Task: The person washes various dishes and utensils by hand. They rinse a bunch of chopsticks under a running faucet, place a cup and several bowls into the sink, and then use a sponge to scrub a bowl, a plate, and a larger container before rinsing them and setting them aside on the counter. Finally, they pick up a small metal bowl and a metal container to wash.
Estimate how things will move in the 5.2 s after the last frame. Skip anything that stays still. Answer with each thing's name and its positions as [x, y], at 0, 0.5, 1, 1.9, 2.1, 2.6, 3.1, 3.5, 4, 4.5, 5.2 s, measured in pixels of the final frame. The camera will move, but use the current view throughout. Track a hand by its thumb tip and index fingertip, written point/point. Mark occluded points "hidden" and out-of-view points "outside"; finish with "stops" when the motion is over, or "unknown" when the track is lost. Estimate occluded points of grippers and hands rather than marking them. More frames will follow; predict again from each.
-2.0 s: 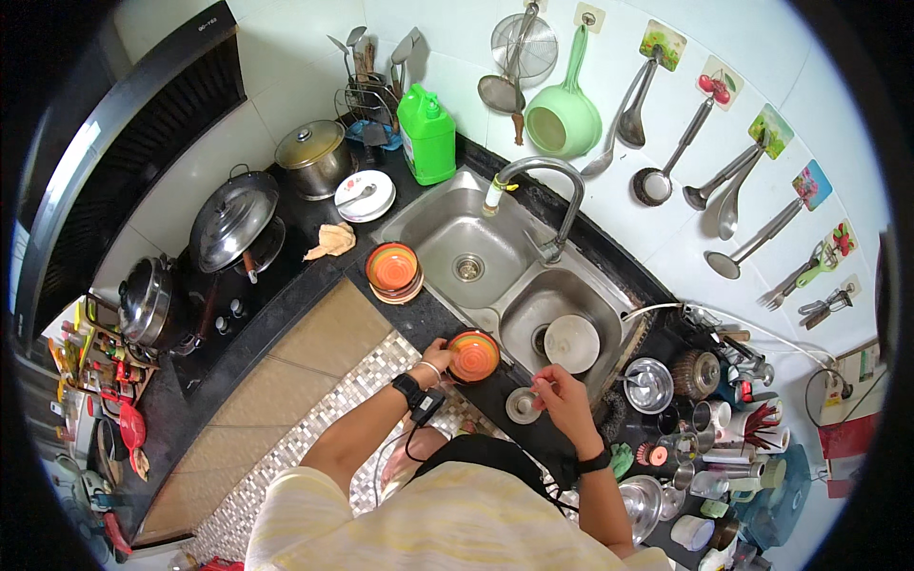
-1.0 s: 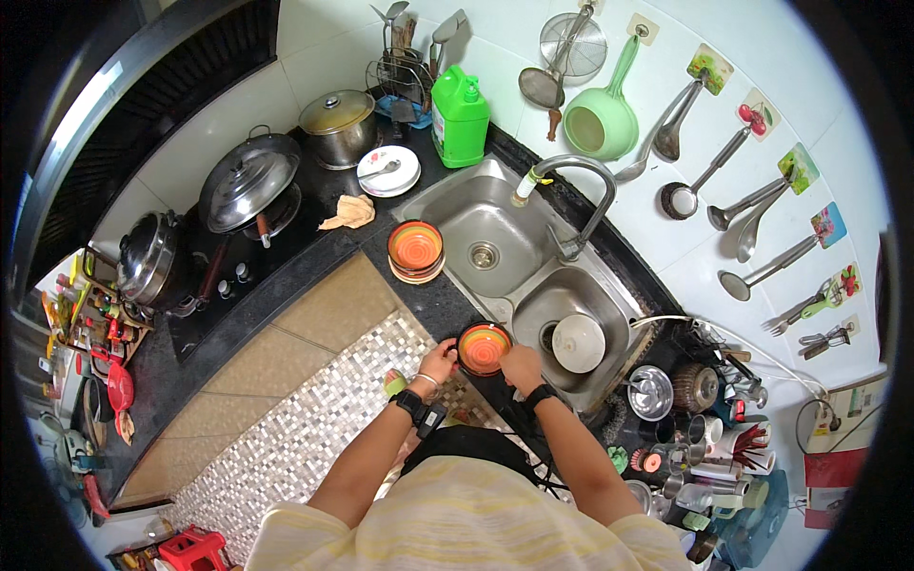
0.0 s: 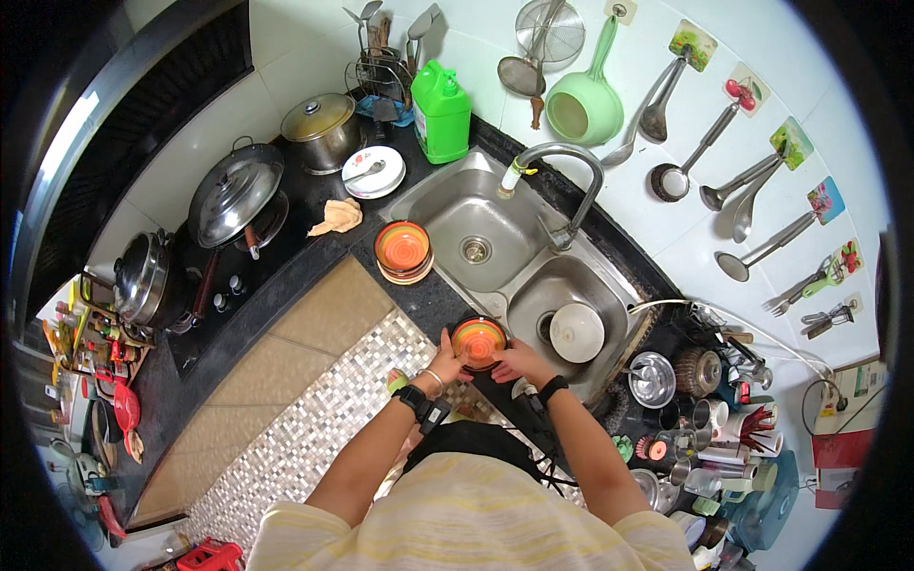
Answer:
stack of orange striped bowls: [478, 343] [486, 340] [491, 328] [489, 345] [492, 349] [484, 347] [488, 339] stops
stack of orange and floral cream bowls: [403, 251] [403, 251] [403, 251] [403, 251] [403, 251] [403, 251] [409, 255] [408, 250] [407, 241] [437, 167] [512, 121]
left hand: [469, 351]/[445, 328] [481, 350]/[469, 310] [483, 336]/[472, 302] [469, 328]/[487, 329] [472, 329]/[491, 338] [375, 301]/[380, 302] [390, 264]/[408, 290] [397, 245]/[427, 260] [396, 234]/[422, 254] [423, 156]/[451, 172] [477, 100]/[508, 122]
right hand: [491, 351]/[500, 346] [505, 355]/[494, 365] [503, 347]/[511, 340] [514, 346]/[527, 329] [508, 363]/[498, 358] [496, 357]/[499, 342] [441, 271]/[467, 271] [442, 267]/[450, 257] [436, 269]/[446, 248] [465, 207]/[483, 167] [526, 163]/[531, 116]

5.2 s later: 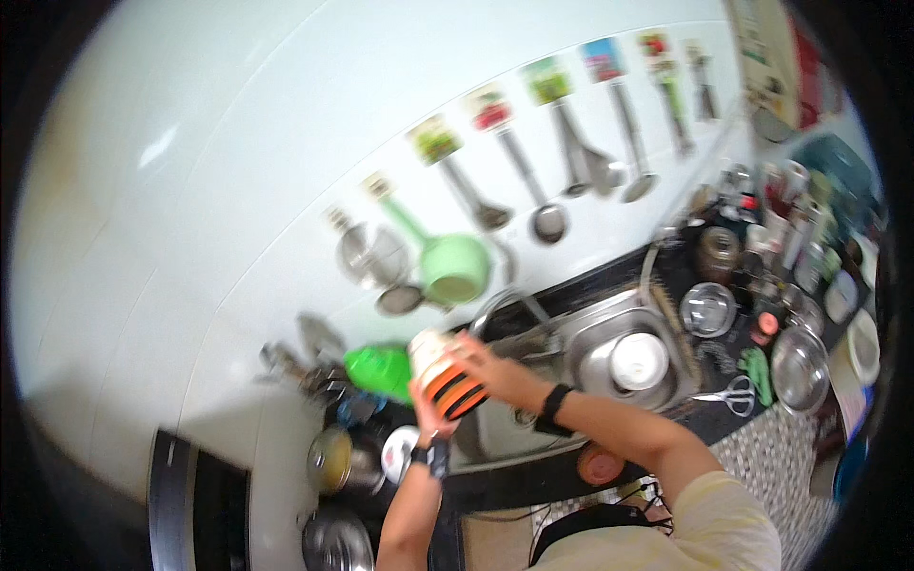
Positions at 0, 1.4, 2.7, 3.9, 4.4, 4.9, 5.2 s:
stack of orange and floral cream bowls: [447, 375] [448, 356] [475, 419] hidden hidden outside outside
left hand: [410, 374]/[441, 358] [400, 364]/[432, 344] [439, 413]/[477, 396] unknown
right hand: [485, 374]/[449, 351] [490, 364]/[461, 348] [503, 410]/[475, 392] unknown

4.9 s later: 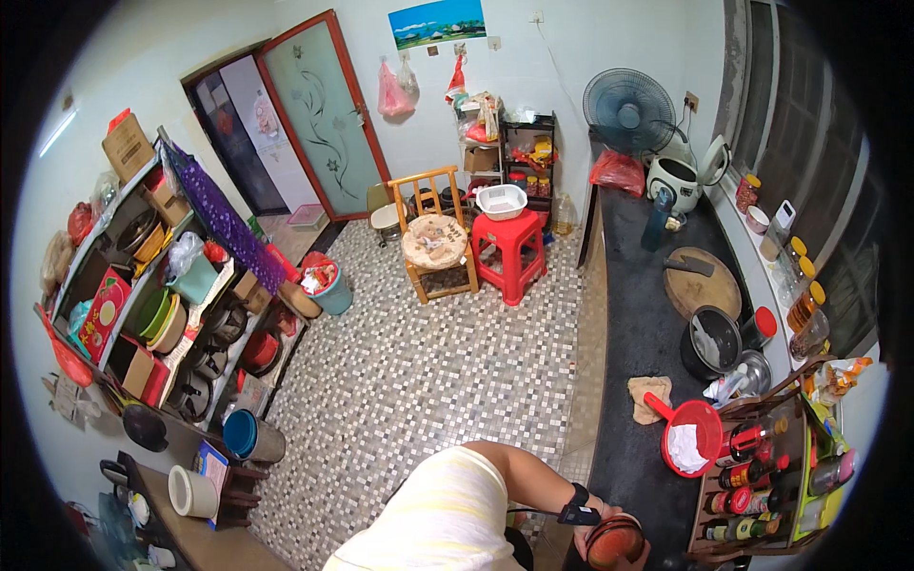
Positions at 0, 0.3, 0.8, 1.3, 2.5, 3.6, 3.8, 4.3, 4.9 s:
stack of orange and floral cream bowls: [615, 544] [627, 534] [661, 509] [661, 509] hidden hidden hidden hidden hidden
left hand: [639, 512]/[622, 540] [652, 506]/[629, 532] [645, 497]/[613, 514] outside unknown
right hand: [622, 551]/[641, 536] [630, 545]/[648, 535] [618, 560]/[623, 564] outside outside outside unknown

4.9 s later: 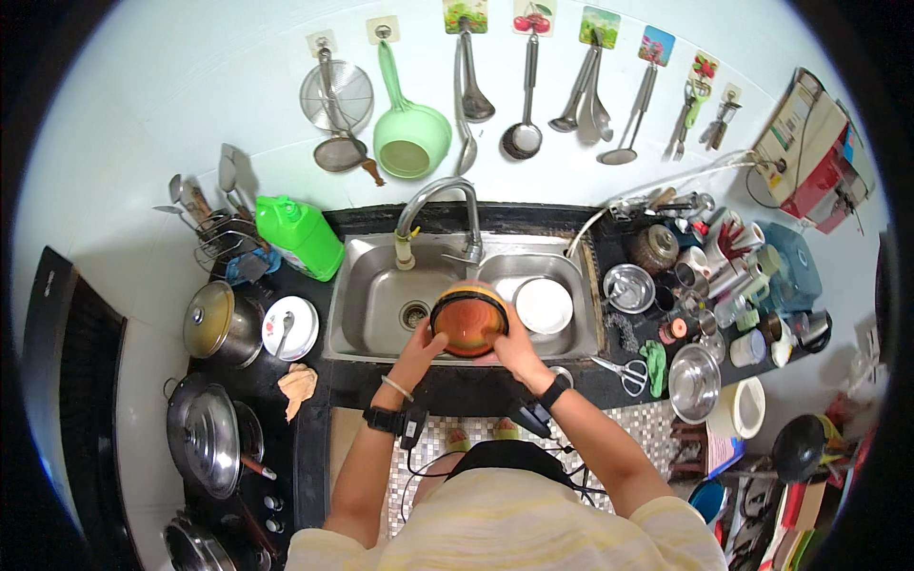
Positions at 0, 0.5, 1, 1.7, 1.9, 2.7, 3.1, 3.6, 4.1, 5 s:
stack of orange striped bowls: [467, 318] [416, 248] [405, 241] [458, 340] [455, 347] [443, 373] [437, 384] [589, 380] [604, 388] [619, 372]
silver kitchen scissors: [626, 374] [626, 374] [626, 374] [626, 374] [626, 374] [626, 374] [626, 374] [626, 374] [621, 370] [638, 342]
left hand: [440, 329]/[439, 316] [409, 259]/[405, 240] [398, 246]/[396, 231] [418, 354]/[427, 339] [409, 355]/[421, 345] [368, 371]/[380, 365] [412, 400]/[419, 390] [566, 388]/[553, 370] [576, 399]/[564, 382] [595, 381]/[584, 366]
right hand: [485, 333]/[486, 306] [461, 266]/[444, 215] [454, 262]/[434, 209] [462, 348]/[471, 340] [464, 382]/[475, 362] [392, 432]/[404, 413] [603, 359]/[603, 348] [674, 389]/[672, 391] [630, 386]/[635, 377] [647, 363]/[651, 360]

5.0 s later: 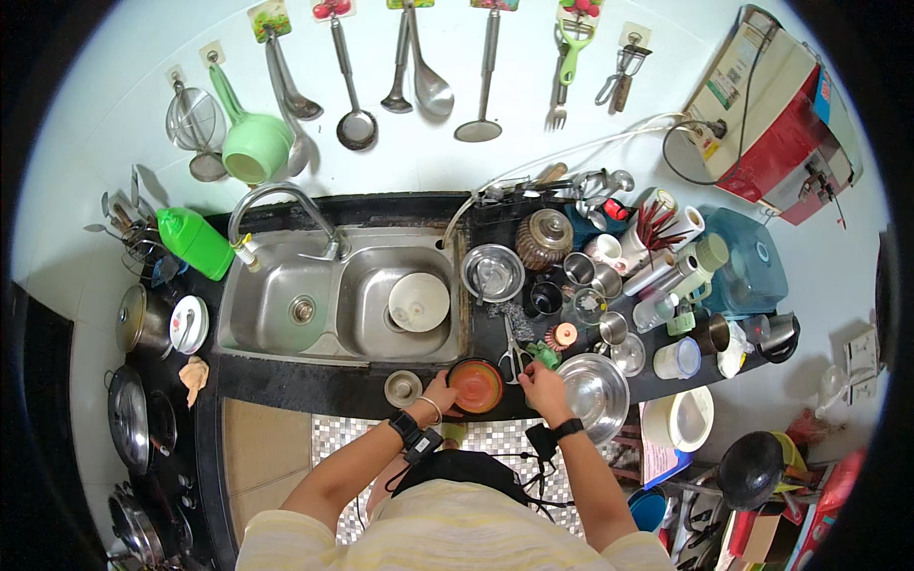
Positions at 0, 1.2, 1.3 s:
stack of orange striped bowls: [474, 385] [505, 338] [505, 338]
left hand: [459, 391]/[454, 372] [416, 345]/[420, 342] [399, 346]/[403, 343]
right hand: [523, 376]/[531, 373] [485, 388]/[487, 378] [476, 388]/[477, 378]

